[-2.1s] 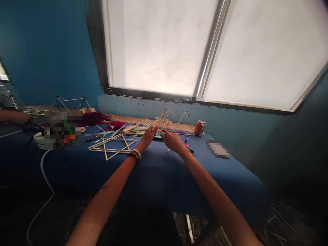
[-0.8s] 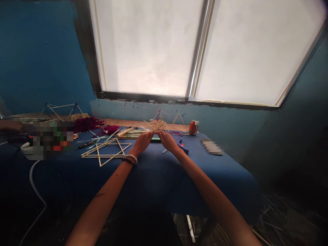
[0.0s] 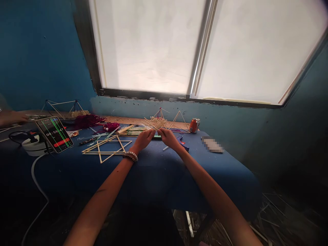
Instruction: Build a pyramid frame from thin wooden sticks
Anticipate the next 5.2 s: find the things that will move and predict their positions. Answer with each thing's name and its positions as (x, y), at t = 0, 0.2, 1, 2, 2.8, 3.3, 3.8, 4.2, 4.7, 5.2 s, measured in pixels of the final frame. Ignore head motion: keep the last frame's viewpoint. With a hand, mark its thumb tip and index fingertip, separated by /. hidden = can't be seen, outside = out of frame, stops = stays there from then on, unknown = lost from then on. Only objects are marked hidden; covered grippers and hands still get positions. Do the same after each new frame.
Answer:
bunch of thin wooden sticks: (155, 126) (155, 125) (156, 126) (156, 125) (159, 118) (154, 122) (155, 122) (155, 122) (157, 120) (167, 121)
left hand: (155, 131)/(153, 138) (155, 131)/(153, 138) (155, 131)/(157, 134) (156, 132)/(157, 135) (150, 127)/(150, 133) (153, 126)/(151, 129) (155, 128)/(154, 130) (155, 128)/(153, 132) (152, 125)/(151, 130) (160, 132)/(161, 136)
right hand: (158, 131)/(160, 136) (158, 131)/(160, 136) (159, 131)/(161, 137) (159, 130)/(160, 135) (166, 122)/(161, 123) (159, 128)/(161, 130) (158, 131)/(160, 131) (159, 131)/(160, 131) (163, 126)/(162, 128) (165, 124)/(166, 128)

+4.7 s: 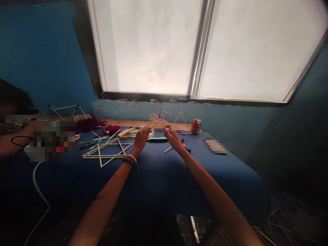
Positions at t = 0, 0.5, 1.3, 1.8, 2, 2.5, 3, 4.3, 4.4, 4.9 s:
bunch of thin wooden sticks: (157, 122) (167, 123) (130, 125) (137, 124) (139, 125) (137, 126) (134, 124) (155, 135) (156, 135) (157, 137)
mint green utility knife: (158, 139) (158, 139) (158, 139) (158, 139) (158, 139) (152, 138) (162, 130) hidden hidden hidden
left hand: (152, 127)/(151, 133) (160, 134)/(161, 138) (131, 122)/(136, 128) (137, 123)/(141, 127) (140, 123)/(143, 126) (139, 123)/(142, 126) (136, 123)/(140, 126) (158, 133)/(159, 137) stops
right hand: (163, 128)/(163, 130) (165, 126)/(166, 130) (157, 137)/(153, 139) (155, 136)/(151, 136) (163, 126)/(158, 127) (160, 141)/(155, 137) (163, 136)/(161, 134) (154, 128)/(155, 132) stops

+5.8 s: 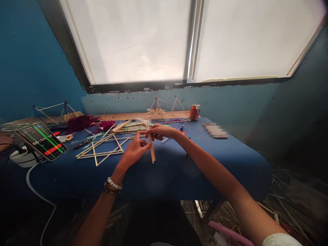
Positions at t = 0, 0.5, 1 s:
bunch of thin wooden sticks: (151, 143) (153, 140) (157, 140)
left hand: (153, 143)/(148, 135) (146, 147)/(148, 144) (139, 148)/(145, 145)
right hand: (145, 132)/(148, 138) (146, 136)/(157, 140) (155, 140)/(159, 140)

